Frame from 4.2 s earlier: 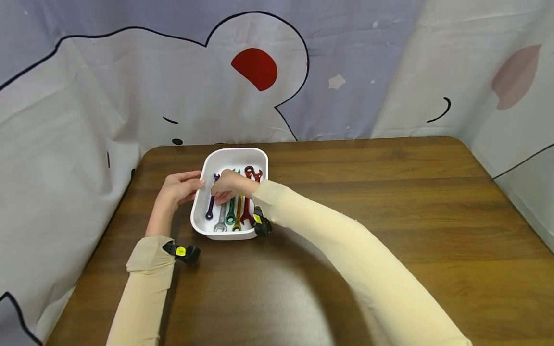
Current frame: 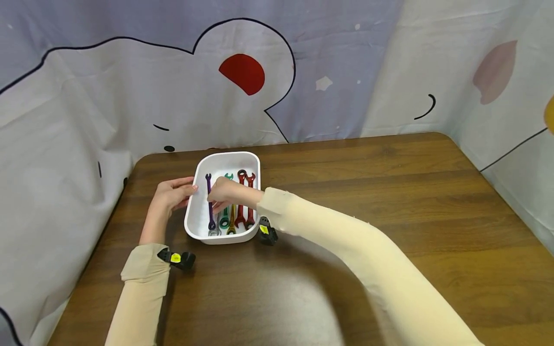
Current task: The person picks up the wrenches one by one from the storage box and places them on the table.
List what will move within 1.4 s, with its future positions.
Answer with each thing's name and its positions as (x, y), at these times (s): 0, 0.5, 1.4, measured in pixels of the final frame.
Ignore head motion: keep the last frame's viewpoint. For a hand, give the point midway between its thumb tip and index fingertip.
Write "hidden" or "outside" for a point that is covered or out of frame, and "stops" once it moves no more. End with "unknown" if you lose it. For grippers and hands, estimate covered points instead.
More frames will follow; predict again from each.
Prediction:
purple wrench: (210, 201) (214, 199) (223, 194)
right hand: (207, 200) (212, 199) (220, 190)

